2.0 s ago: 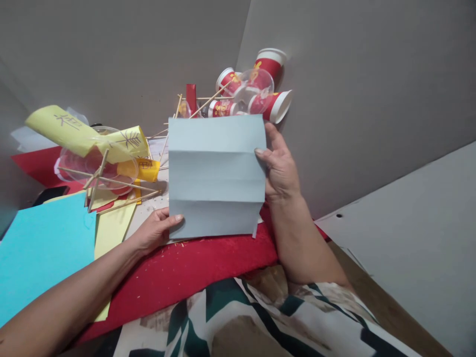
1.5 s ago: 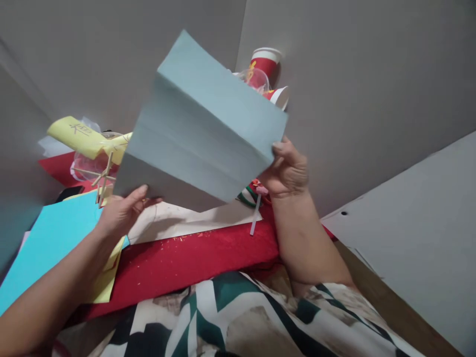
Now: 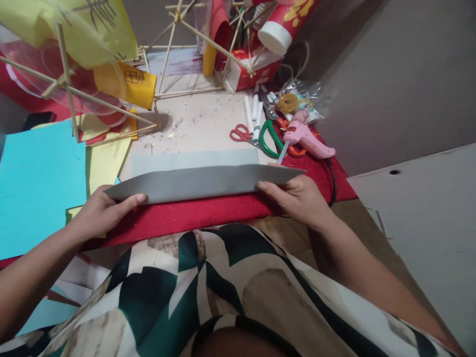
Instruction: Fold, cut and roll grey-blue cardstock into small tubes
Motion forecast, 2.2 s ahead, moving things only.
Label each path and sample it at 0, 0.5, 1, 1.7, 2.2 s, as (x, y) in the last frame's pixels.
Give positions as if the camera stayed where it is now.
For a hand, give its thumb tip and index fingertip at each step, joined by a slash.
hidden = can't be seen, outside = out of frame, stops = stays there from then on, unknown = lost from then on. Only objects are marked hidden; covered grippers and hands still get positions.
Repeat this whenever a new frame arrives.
right hand: (255, 184)/(250, 189) (250, 171)/(260, 146) (253, 173)/(249, 159) (254, 176)/(251, 160) (254, 176)/(254, 160)

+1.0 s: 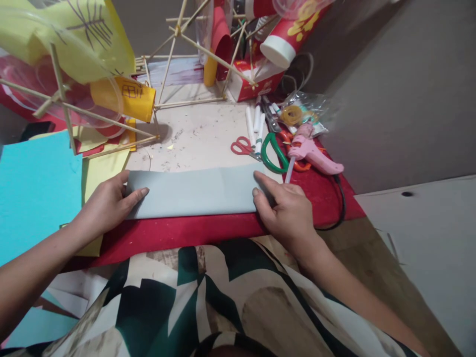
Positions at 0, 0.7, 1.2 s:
left hand: (149, 190)/(134, 192) (146, 192)/(135, 166) (146, 191)/(137, 168)

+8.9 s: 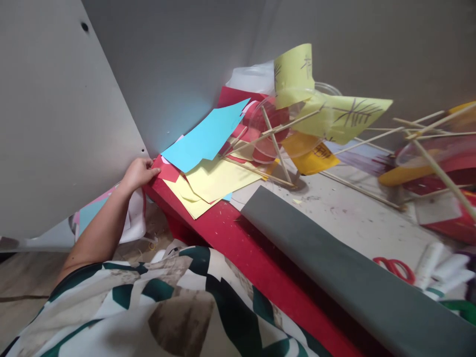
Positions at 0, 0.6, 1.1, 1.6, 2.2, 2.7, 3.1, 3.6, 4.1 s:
grey-blue cardstock sheet: (342, 273) (342, 273) (309, 261) (299, 258) (306, 258) (291, 265) (286, 266) stops
red paper scrap with cutouts: (167, 170) (132, 151) (173, 150) (255, 199) (250, 217) (240, 219) (235, 220) stops
left hand: (161, 171)/(155, 174) (119, 137)/(113, 135) (166, 117)/(173, 115) (240, 186)/(231, 184) (228, 212)/(224, 192) (217, 222)/(214, 194) (211, 221)/(213, 194) (209, 223)/(213, 197) (208, 224)/(212, 199)

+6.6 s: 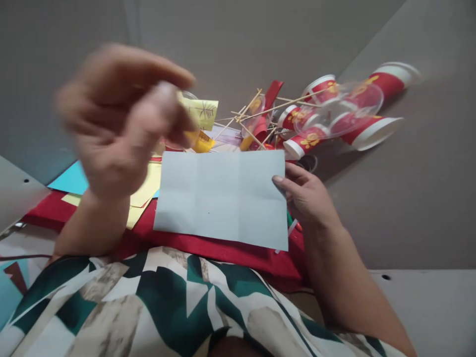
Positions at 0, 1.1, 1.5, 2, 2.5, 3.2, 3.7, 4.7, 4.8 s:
grey-blue cardstock sheet: (221, 196) (246, 191) (240, 213) (238, 229) (231, 227) (230, 234) (222, 226) (214, 231) (214, 232)
left hand: (173, 98)/(189, 107) (226, 150)/(222, 146) (216, 172)/(210, 168) (209, 181)/(209, 176) (208, 182)/(202, 180) (216, 196)/(208, 200) (214, 174)/(212, 180) (216, 184)/(207, 182) (216, 185)/(208, 183)
right hand: (271, 176)/(266, 160) (277, 167)/(274, 163) (263, 178)/(260, 173) (261, 188)/(258, 183) (302, 190)/(268, 173) (240, 208)/(256, 214) (234, 200)/(257, 209) (231, 204)/(245, 215) (232, 200)/(241, 215)

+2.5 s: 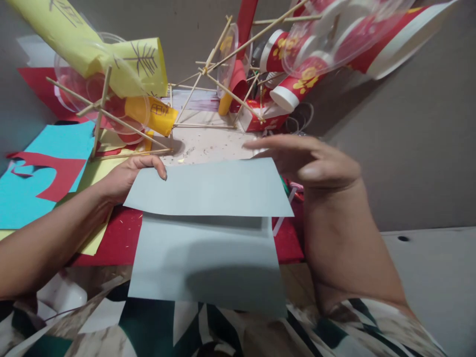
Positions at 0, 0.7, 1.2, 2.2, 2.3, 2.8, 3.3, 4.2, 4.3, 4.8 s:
grey-blue cardstock sheet: (208, 233) (208, 243) (199, 231) (192, 238) (192, 239) (193, 240) (193, 241) (196, 245) (196, 243) (200, 238)
left hand: (168, 179)/(161, 178) (184, 196)/(177, 201) (175, 166)/(179, 172) (183, 177)/(173, 176) (184, 178)/(174, 177) (192, 179)/(181, 179) (195, 180)/(183, 178) (197, 186)/(194, 183) (201, 189)/(193, 193) (199, 185)/(189, 196)
right hand: (296, 172)/(244, 151) (215, 207)/(240, 205) (208, 194)/(240, 197) (204, 202)/(227, 208) (204, 197)/(223, 209) (202, 201)/(231, 200) (203, 198)/(231, 199) (206, 203)/(234, 200) (205, 203)/(234, 199) (218, 196)/(238, 201)

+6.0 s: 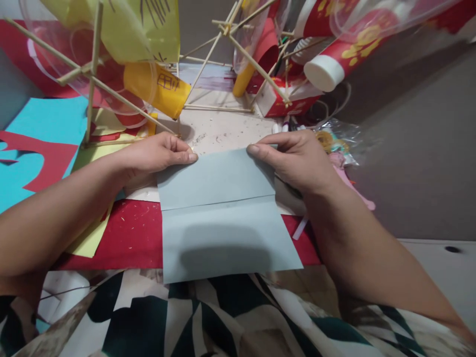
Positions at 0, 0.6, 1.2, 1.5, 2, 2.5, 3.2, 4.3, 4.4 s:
grey-blue cardstock sheet: (222, 210) (245, 193) (236, 190) (236, 192) (233, 215) (225, 215) (224, 217) (236, 191) (230, 192)
left hand: (201, 161)/(192, 172) (195, 130)/(185, 148) (197, 137)/(181, 145) (188, 136)/(180, 143) (202, 151)/(192, 170) (202, 156)/(181, 175) (217, 157)/(192, 174) (193, 130)/(194, 139) (192, 133)/(193, 140)
right hand: (241, 150)/(252, 160) (272, 124)/(283, 130) (268, 125)/(277, 134) (264, 130)/(274, 132) (251, 151)/(257, 150) (249, 154)/(250, 162) (238, 157)/(237, 164) (268, 119)/(272, 132) unknown

